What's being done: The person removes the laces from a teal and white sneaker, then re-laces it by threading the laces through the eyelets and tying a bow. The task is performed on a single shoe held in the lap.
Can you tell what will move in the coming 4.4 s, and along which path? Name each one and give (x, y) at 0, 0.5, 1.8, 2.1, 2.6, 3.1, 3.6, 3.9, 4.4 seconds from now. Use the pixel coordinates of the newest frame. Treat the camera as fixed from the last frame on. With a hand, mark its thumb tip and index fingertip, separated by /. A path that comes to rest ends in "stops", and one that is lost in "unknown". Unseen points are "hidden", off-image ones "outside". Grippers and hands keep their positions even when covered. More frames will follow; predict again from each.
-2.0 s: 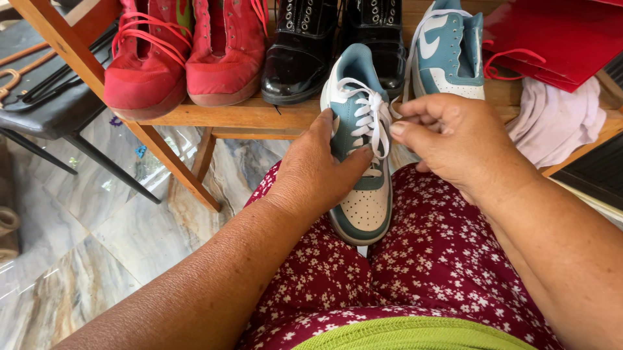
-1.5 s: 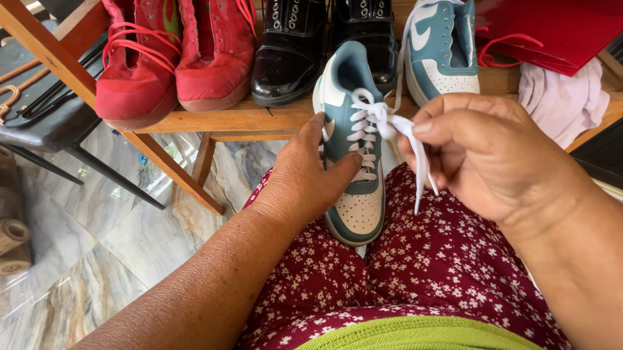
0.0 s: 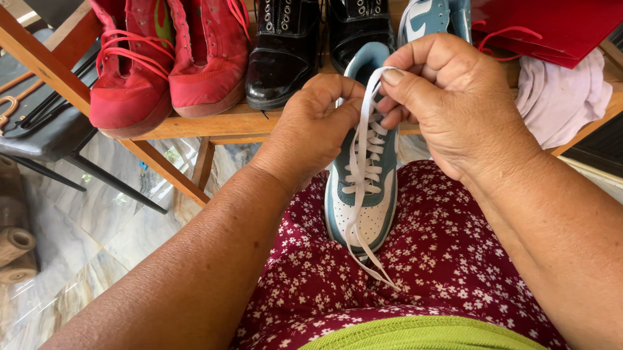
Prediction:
teal and white sneaker: (363, 160) (360, 161) (356, 150) (356, 150) (356, 150) (373, 164) (349, 164) (346, 168) (368, 181)
white shoelace: (365, 151) (372, 156) (363, 120) (363, 125) (411, 169) (405, 137) (355, 162) (344, 163) (347, 169)
left hand: (363, 109)/(365, 107) (365, 110)/(353, 111) (261, 57)/(258, 62) (215, 67)/(204, 60) (293, 115)/(289, 111) (372, 167)/(382, 134) (335, 149)/(330, 141) (338, 136)/(327, 132) (330, 152)/(323, 153)
right hand: (387, 76)/(387, 73) (380, 116)/(370, 86) (421, 85)/(427, 70) (448, 114)/(441, 87) (483, 94)/(483, 82) (511, 48)/(515, 53) (385, 169)/(394, 125) (351, 206)/(366, 127) (385, 183)/(384, 127)

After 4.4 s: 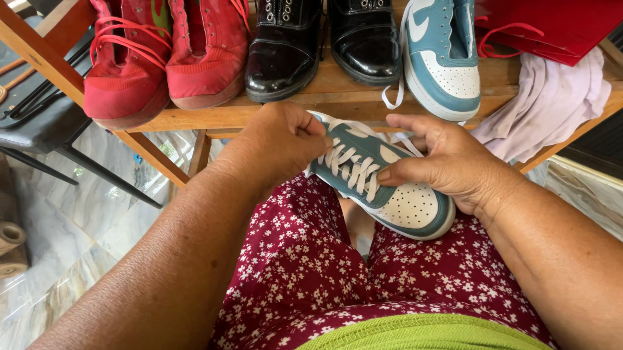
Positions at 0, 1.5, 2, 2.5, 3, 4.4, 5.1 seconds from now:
teal and white sneaker: (370, 175) (388, 193) (390, 230) (388, 253) (375, 289) (365, 235) (366, 239)
white shoelace: (349, 163) (378, 181) (367, 212) (366, 213) (335, 239) (324, 222) (338, 208)
left hand: (332, 146)/(324, 147) (353, 148)/(338, 141) (320, 193)/(312, 177) (328, 175)/(320, 167) (308, 190)/(297, 178) (310, 163)/(297, 146) (322, 162)/(306, 168)
right hand: (386, 178)/(385, 123) (404, 157)/(376, 138) (392, 244)/(367, 157) (380, 217)/(367, 132) (349, 189)/(351, 144) (364, 166)/(363, 155) (359, 160)/(361, 155)

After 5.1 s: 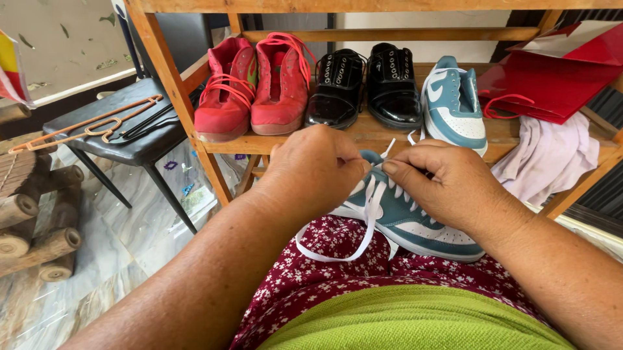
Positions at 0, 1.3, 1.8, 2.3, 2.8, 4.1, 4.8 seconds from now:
white shoelace: (372, 204) (373, 199) (375, 203) (373, 206) (371, 208) (373, 199) (385, 191)
left hand: (365, 164)/(353, 170) (352, 165)/(344, 173) (365, 164)/(349, 176) (369, 173)/(351, 185) (344, 176)/(333, 170) (287, 134)/(282, 140) (352, 203)/(351, 175)
right hand: (389, 172)/(390, 172) (390, 182)/(391, 174) (375, 169)/(386, 177) (378, 168)/(394, 175) (370, 178)/(382, 172) (380, 181)/(366, 155) (400, 152)/(390, 153)

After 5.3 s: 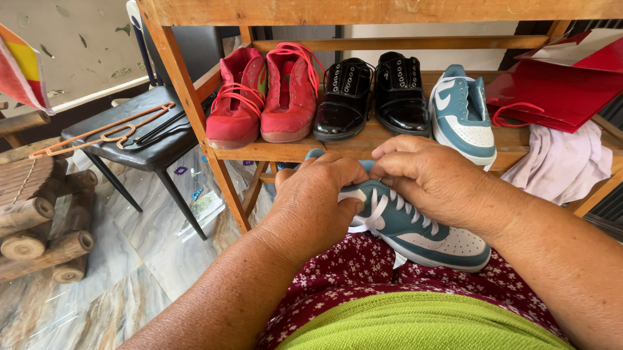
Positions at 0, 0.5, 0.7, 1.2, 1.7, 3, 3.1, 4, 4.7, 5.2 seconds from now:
white shoelace: (389, 202) (399, 194) (400, 198) (402, 193) (399, 202) (381, 209) (382, 206) (401, 198) (397, 207) (397, 207)
left hand: (357, 211)/(364, 182) (358, 210)/(363, 185) (359, 206)/(364, 184) (360, 210)/(361, 187) (360, 208)/(362, 184) (363, 208)/(368, 184) (363, 207)/(368, 183) (369, 195)/(365, 177) (373, 169)/(358, 167) (370, 171)/(355, 170)
right hand: (386, 186)/(373, 177) (425, 155)/(415, 135) (400, 173)/(379, 148) (436, 136)/(430, 131) (386, 188)/(378, 177) (387, 177)/(378, 169) (391, 171)/(385, 161) (401, 180)/(404, 184) (373, 185)/(404, 190) (366, 182)/(402, 193)

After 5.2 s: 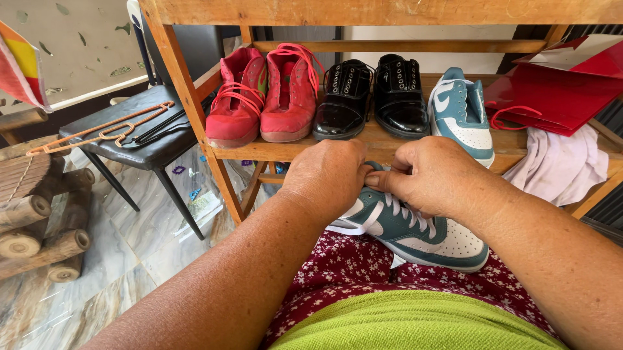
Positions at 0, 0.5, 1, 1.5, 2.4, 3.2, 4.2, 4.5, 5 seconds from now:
teal and white sneaker: (394, 219) (392, 220) (389, 218) (381, 214) (379, 202) (376, 209) (385, 212) stops
white shoelace: (394, 207) (372, 212) (386, 196) (384, 196) (380, 201) (395, 214) (389, 215) (388, 209) (391, 199)
left hand: (369, 171)/(354, 169) (367, 171)/(357, 170) (368, 169)/(352, 168) (367, 167)/(352, 164) (361, 164)/(347, 160) (360, 162)/(348, 159) (367, 167)/(354, 172) (375, 199)/(358, 190) (369, 203)/(359, 195)
right hand: (364, 182)/(400, 193) (394, 196)/(401, 183) (398, 198)/(401, 182) (398, 202)/(387, 201) (408, 240)/(385, 238) (405, 204)/(382, 204) (390, 195)/(377, 184) (390, 184)/(383, 179) (400, 172)/(392, 160)

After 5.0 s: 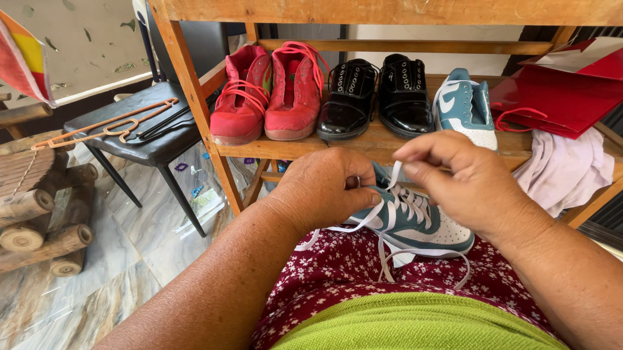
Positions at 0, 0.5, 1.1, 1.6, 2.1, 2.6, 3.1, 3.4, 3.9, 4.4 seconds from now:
white shoelace: (397, 199) (391, 213) (402, 196) (391, 210) (401, 203) (394, 203) (407, 197) (413, 202) (393, 217) (386, 220)
left hand: (375, 203)/(364, 195) (375, 206)/(364, 197) (371, 204)/(362, 197) (374, 205)/(363, 197) (374, 204)/(363, 197) (375, 205)/(364, 197) (374, 207)/(364, 200) (373, 209)/(363, 200) (379, 178)/(371, 182) (372, 190)/(377, 182)
right hand: (406, 173)/(398, 160) (394, 203)/(380, 190) (432, 160)/(423, 146) (399, 187)/(395, 182) (423, 169)/(415, 158) (404, 175)/(400, 172) (477, 154)/(474, 155) (495, 173)/(493, 171) (390, 191)/(402, 198) (391, 200)/(405, 194)

